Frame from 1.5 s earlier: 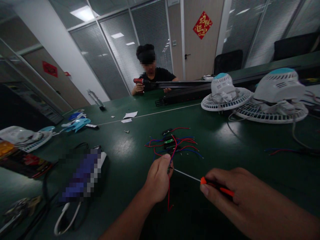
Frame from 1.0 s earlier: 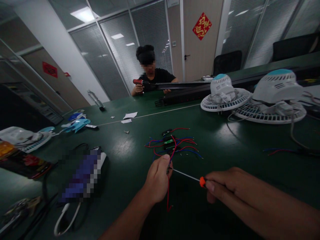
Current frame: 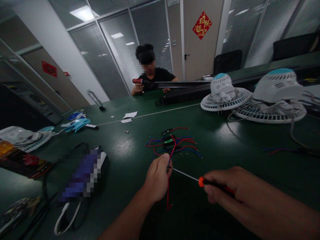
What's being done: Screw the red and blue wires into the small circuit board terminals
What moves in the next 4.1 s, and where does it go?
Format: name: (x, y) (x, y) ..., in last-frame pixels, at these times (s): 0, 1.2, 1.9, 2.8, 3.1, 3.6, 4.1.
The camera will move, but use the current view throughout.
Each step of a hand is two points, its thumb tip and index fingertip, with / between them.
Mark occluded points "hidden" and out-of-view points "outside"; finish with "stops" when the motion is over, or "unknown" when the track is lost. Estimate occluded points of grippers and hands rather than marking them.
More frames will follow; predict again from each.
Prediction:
right hand: (170, 188)/(177, 204) (172, 189)/(169, 196) (176, 180)/(172, 197) (172, 182)/(175, 201) stops

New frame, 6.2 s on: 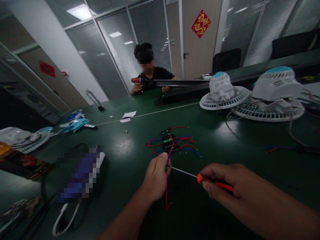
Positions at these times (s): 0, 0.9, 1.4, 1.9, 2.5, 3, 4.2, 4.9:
right hand: (168, 182)/(166, 189) (169, 182)/(175, 200) (167, 182)/(173, 198) (167, 181)/(173, 199) (167, 182)/(168, 194) (168, 183)/(167, 189) (172, 184)/(176, 202) (166, 184)/(174, 199)

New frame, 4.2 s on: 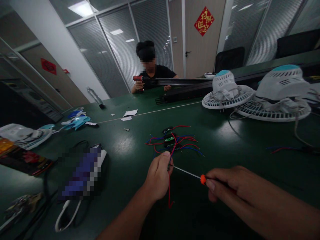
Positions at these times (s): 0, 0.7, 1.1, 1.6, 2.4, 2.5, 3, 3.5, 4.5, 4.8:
right hand: (175, 184)/(179, 202) (168, 183)/(176, 199) (170, 185)/(177, 201) (172, 185)/(174, 197) (174, 184)/(174, 199) (175, 184)/(171, 194) (171, 183)/(176, 202) (170, 186)/(177, 203) unknown

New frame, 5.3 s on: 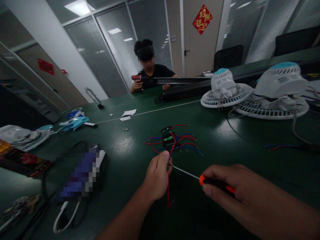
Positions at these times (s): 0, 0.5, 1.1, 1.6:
right hand: (170, 185)/(168, 191) (173, 183)/(171, 195) (171, 185)/(174, 199) (169, 185)/(175, 201)

